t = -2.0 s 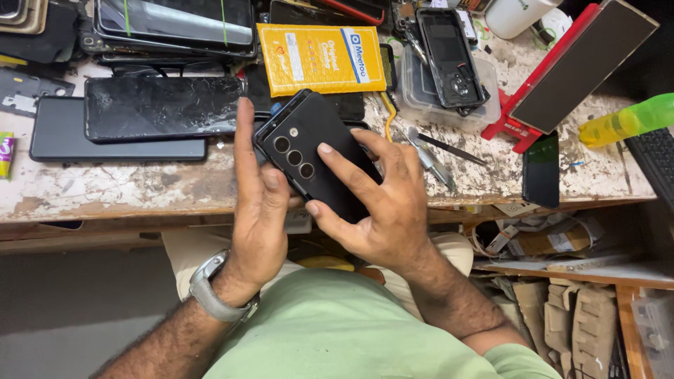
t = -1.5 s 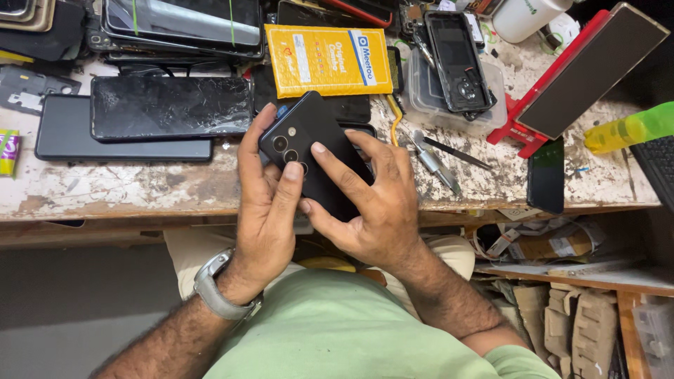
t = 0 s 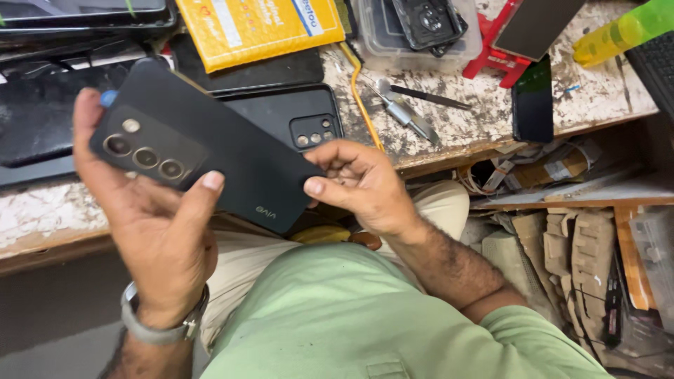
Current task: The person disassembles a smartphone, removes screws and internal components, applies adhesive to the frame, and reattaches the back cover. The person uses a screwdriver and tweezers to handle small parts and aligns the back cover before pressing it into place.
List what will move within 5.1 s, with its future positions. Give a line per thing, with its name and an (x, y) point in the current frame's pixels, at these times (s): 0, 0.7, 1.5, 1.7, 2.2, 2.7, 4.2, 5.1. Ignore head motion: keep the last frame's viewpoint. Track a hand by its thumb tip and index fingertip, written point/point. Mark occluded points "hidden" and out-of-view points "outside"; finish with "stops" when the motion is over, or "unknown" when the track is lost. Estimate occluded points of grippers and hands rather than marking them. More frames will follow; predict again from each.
dark blue Vivo smartphone: (205, 145) (200, 154) (189, 150) (193, 151) (194, 132) (206, 123) (285, 187) (285, 192)
left hand: (216, 176)/(88, 110) (218, 192)/(199, 171) (212, 184)/(188, 163) (224, 187)/(196, 157) (217, 164)/(194, 139) (240, 168)/(221, 141) (278, 202)/(278, 185) (261, 175)/(269, 170)
right hand: (312, 182)/(303, 162) (312, 192)/(300, 179) (316, 168)/(297, 172) (317, 151)/(307, 169) (281, 203)/(276, 147) (295, 184)/(283, 168) (268, 132)/(251, 122) (270, 128)/(263, 111)

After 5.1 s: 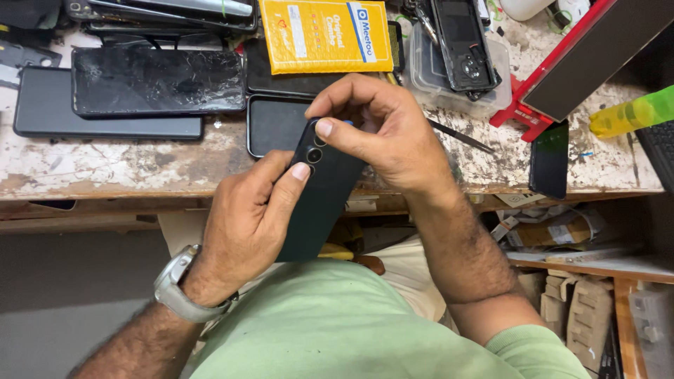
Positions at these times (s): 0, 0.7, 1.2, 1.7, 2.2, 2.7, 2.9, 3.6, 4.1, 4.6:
dark blue Vivo smartphone: (319, 189) (299, 190) (295, 195) (296, 196) (301, 200) (311, 202) (299, 192) (267, 161) (266, 151) (261, 151)
left hand: (302, 169)/(308, 168) (272, 164)/(285, 167) (286, 183)/(287, 170) (290, 185)/(286, 169) (296, 188)/(291, 170) (307, 196)/(304, 177) (290, 183)/(292, 166) (257, 147)/(259, 137) (251, 143)/(259, 129) (238, 142)/(229, 119)
right hand: (321, 129)/(316, 114) (342, 136)/(342, 127) (339, 143)/(331, 132) (331, 136)/(328, 136) (324, 138)/(323, 136) (312, 141)/(305, 133) (334, 121)/(314, 116) (306, 189)/(305, 165) (315, 197)/(320, 190) (311, 209)/(326, 192)

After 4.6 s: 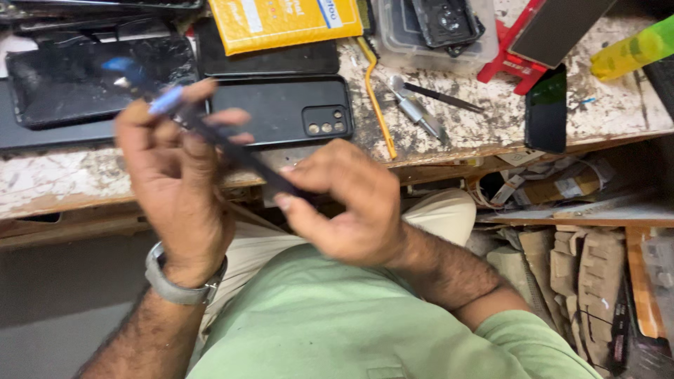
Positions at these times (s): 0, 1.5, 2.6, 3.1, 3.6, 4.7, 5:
dark blue Vivo smartphone: (221, 142) (232, 167) (334, 137) (436, 124) (419, 133) (363, 139) (394, 134)
black phone case: (279, 111) (279, 111) (279, 111) (298, 110) outside (259, 31) (259, 31)
yellow Meetoo padded envelope: (286, 21) (286, 21) (286, 21) (286, 21) (286, 21) (304, 6) (257, 102)
left hand: (193, 135)/(182, 111) (238, 190)/(225, 169) (322, 184)/(304, 149) (288, 147)/(292, 132) outside (245, 10)/(232, 11) (220, 128)/(219, 101)
right hand: (287, 196)/(298, 177) (313, 177)/(314, 129) (336, 193)/(374, 99) (408, 183)/(484, 102) (397, 187)/(465, 106) (361, 190)/(397, 114) (383, 183)/(428, 101)

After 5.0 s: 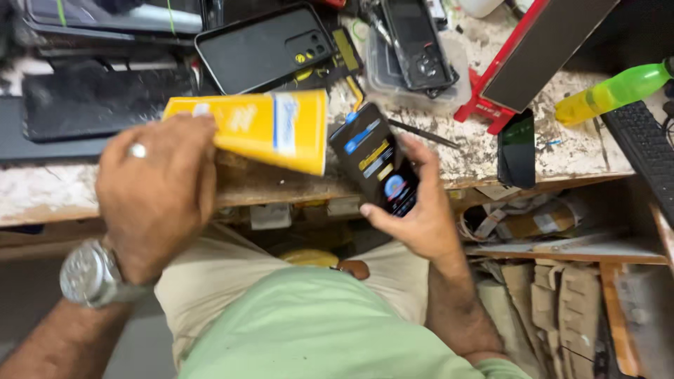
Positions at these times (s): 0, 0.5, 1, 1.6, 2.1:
dark blue Vivo smartphone: (377, 163) (300, 148) (286, 158) stops
yellow Meetoo padded envelope: (251, 128) (268, 170) (271, 172) (278, 167) (278, 167)
left hand: (215, 150)/(216, 126) (287, 206)/(271, 181) (273, 208)/(257, 196) (270, 242)/(262, 231) (291, 256)/(278, 242)
right hand: (366, 209)/(408, 136) (324, 201)/(322, 116) (316, 207)/(292, 131) (343, 233)/(348, 185) (339, 241)/(339, 229)

